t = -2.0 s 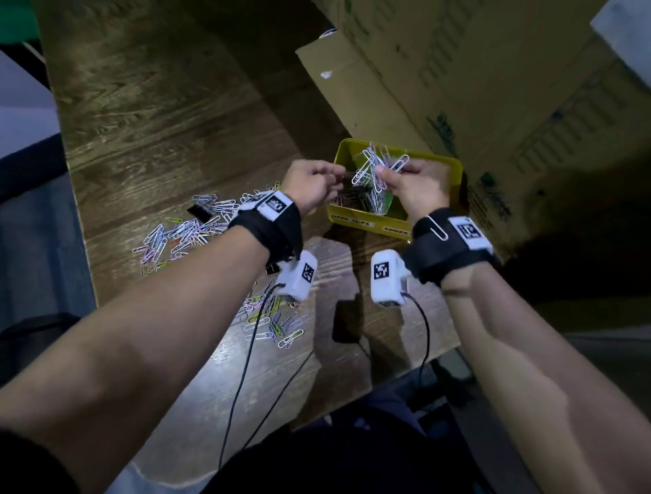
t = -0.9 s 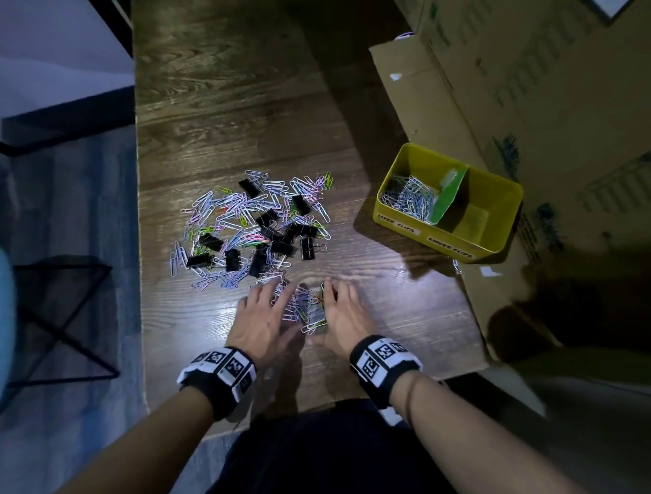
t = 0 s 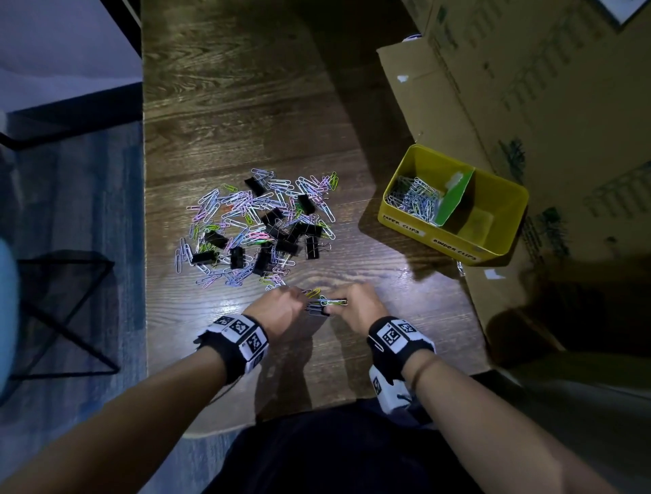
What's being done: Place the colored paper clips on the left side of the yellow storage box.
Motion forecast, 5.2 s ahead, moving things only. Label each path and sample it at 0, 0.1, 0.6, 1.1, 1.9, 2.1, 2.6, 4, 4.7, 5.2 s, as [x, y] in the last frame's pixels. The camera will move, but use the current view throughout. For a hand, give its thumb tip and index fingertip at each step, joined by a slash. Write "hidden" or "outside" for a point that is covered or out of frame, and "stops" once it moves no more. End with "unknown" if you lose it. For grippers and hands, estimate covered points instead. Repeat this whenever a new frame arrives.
bunch of colored paper clips: [320, 301] [320, 301] [327, 276] [429, 176] [421, 186] hidden hidden hidden hidden hidden
bunch of pastel paper clips: hidden hidden hidden hidden [288, 298] [288, 298] [288, 298] [292, 302] [297, 305] [301, 312]
left hand: [299, 305]/[300, 298] [294, 302]/[296, 298] [292, 283]/[290, 274] [408, 181]/[408, 173] [345, 225]/[346, 228] [264, 277]/[277, 280] [266, 268]/[278, 252] [288, 324]/[271, 285] [283, 320]/[288, 285] [291, 319]/[296, 298]
right hand: [326, 308]/[323, 295] [326, 308]/[326, 294] [356, 282]/[360, 265] [420, 214]/[431, 198] [405, 198]/[408, 186] [401, 193]/[395, 184] [314, 318]/[304, 305] [316, 311]/[298, 280] [310, 324]/[306, 276] [309, 317]/[307, 300]

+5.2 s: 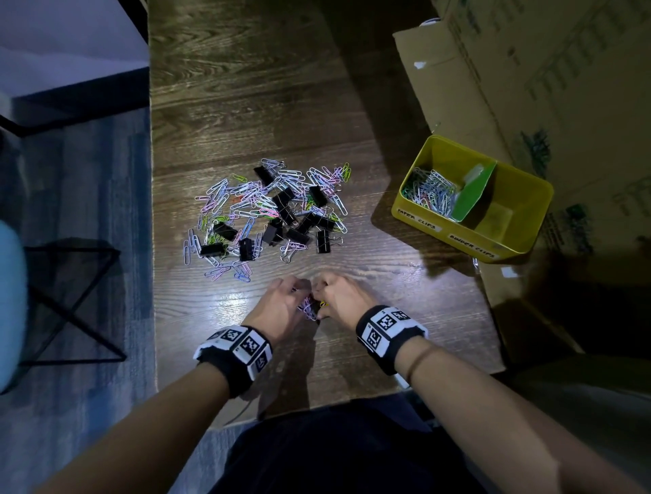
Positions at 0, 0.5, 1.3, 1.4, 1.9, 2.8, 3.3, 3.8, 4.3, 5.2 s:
bunch of pastel paper clips: [310, 307] [315, 304] [310, 301] [310, 300] [348, 240] [437, 191] hidden hidden hidden hidden
left hand: [301, 314]/[307, 293] [313, 312]/[309, 293] [300, 305]/[300, 299] [301, 302]/[300, 297] [347, 247]/[351, 241] [385, 194]/[391, 189] [303, 318]/[298, 293] [290, 313]/[296, 303] [291, 318]/[300, 304] [318, 309]/[321, 300]
right hand: [319, 312]/[317, 294] [336, 300]/[325, 290] [328, 302]/[328, 294] [328, 303]/[329, 298] [359, 254]/[360, 243] [429, 182]/[430, 168] [349, 312]/[345, 308] [332, 300]/[329, 301] [338, 293]/[322, 288] [346, 295]/[339, 293]

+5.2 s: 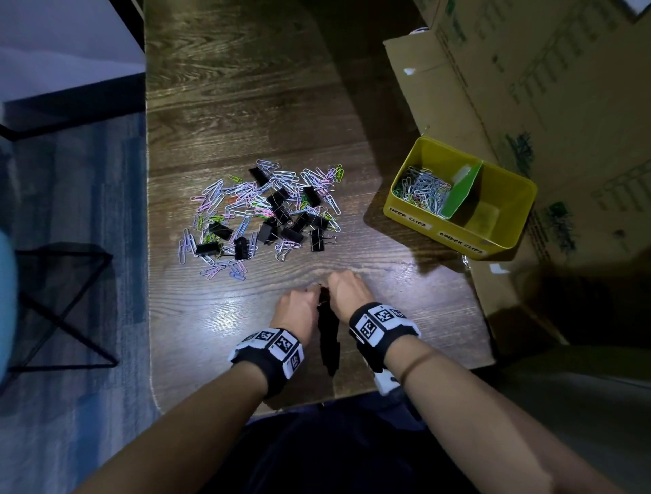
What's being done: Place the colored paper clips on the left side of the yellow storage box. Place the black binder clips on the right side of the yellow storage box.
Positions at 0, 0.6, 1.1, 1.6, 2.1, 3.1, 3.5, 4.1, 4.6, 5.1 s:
small bunch of pink and white paper clips: [320, 294] [329, 290] [348, 270] [460, 180] hidden hidden hidden hidden hidden hidden
black binder clip: [241, 249] [241, 249] [241, 249] hidden hidden hidden [197, 223] [248, 212] [206, 209] [206, 209]
black binder clip: [220, 230] [220, 230] [220, 230] hidden hidden [220, 231] [223, 233] [256, 260] hidden hidden
left hand: [312, 306]/[316, 297] [307, 312]/[321, 293] [328, 284]/[321, 277] [438, 181]/[438, 166] [328, 184]/[333, 179] [221, 258]/[214, 216] [216, 243]/[223, 233] [246, 271]/[255, 267] [248, 225]/[253, 216] [230, 219]/[229, 196]
right hand: [339, 291]/[333, 290] [332, 288]/[327, 291] [353, 280]/[356, 283] [459, 183]/[452, 182] [389, 186]/[385, 172] [247, 253]/[238, 246] [251, 261]/[251, 252] [307, 262]/[308, 250] [291, 266]/[289, 249] [272, 277]/[268, 241]

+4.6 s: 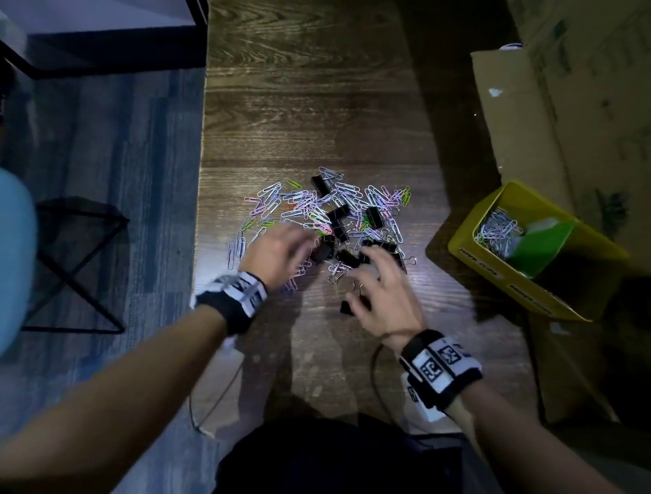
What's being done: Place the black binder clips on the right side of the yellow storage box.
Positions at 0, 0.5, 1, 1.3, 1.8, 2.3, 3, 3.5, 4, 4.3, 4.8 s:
large bunch of colored paper clips: hidden [289, 263] [303, 271] [315, 269] [291, 286] [288, 292] [301, 291] [337, 259] [542, 230] [572, 223] [501, 224]
black binder clip: [379, 269] [379, 269] [419, 275] stops
left hand: [313, 246]/[316, 235] [286, 230]/[286, 203] [295, 260]/[292, 230] [315, 282]/[312, 250] [273, 251]/[264, 224] [289, 307]/[273, 266] [278, 295]/[282, 282] [306, 259]/[314, 250] [516, 207]/[521, 204] [513, 214]/[510, 208] [379, 206]/[388, 205]
right hand: [352, 297]/[351, 277] [324, 300]/[324, 261] [360, 297]/[361, 260] [332, 291]/[323, 252] [316, 291]/[310, 260] [298, 313]/[306, 273] [327, 287]/[330, 275] [369, 275]/[375, 255] [559, 257]/[593, 246] [561, 229]/[581, 219] [492, 223]/[499, 215]

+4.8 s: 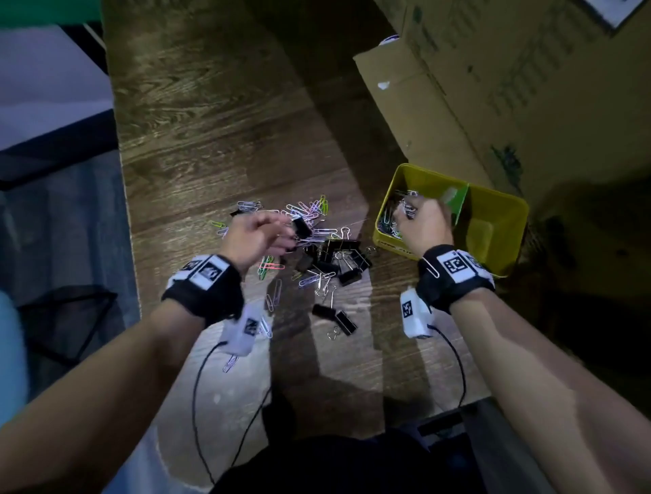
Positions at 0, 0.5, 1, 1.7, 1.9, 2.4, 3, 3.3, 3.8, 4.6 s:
bunch of multicolored paper clips: hidden [270, 330] [261, 334] [266, 335] [259, 329] [260, 336] [267, 339] [266, 338] [257, 334] [426, 200]
left hand: [282, 225]/[290, 222] [257, 351]/[261, 322] [243, 350]/[249, 323] [246, 340]/[269, 306] [239, 319]/[240, 278] [256, 349]/[241, 308] [256, 349]/[265, 331] [258, 346]/[261, 339] [247, 340]/[249, 330] [415, 206]/[414, 205]
right hand: [397, 209]/[405, 198] [301, 277]/[286, 266] [282, 342]/[257, 317] [276, 314]/[262, 282] [273, 348]/[259, 298] [271, 354]/[272, 308] [280, 335]/[277, 330] [282, 339]/[282, 333] [272, 340]/[274, 342] [433, 206]/[442, 210]

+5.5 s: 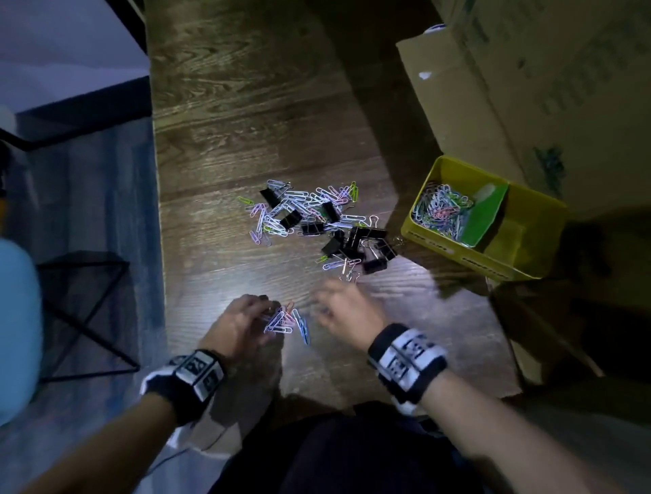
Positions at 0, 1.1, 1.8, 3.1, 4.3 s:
small bunch of colored paper clips: [288, 321] [301, 314] [298, 305] [293, 326] [283, 289]
left hand: [276, 333]/[273, 310] [284, 329]/[286, 318] [254, 314]/[239, 325] [275, 347]/[269, 345] [224, 276]/[227, 270]
right hand: [313, 310]/[312, 303] [307, 319]/[309, 318] [282, 311]/[288, 315] [286, 328]/[290, 330] [277, 277]/[273, 276]

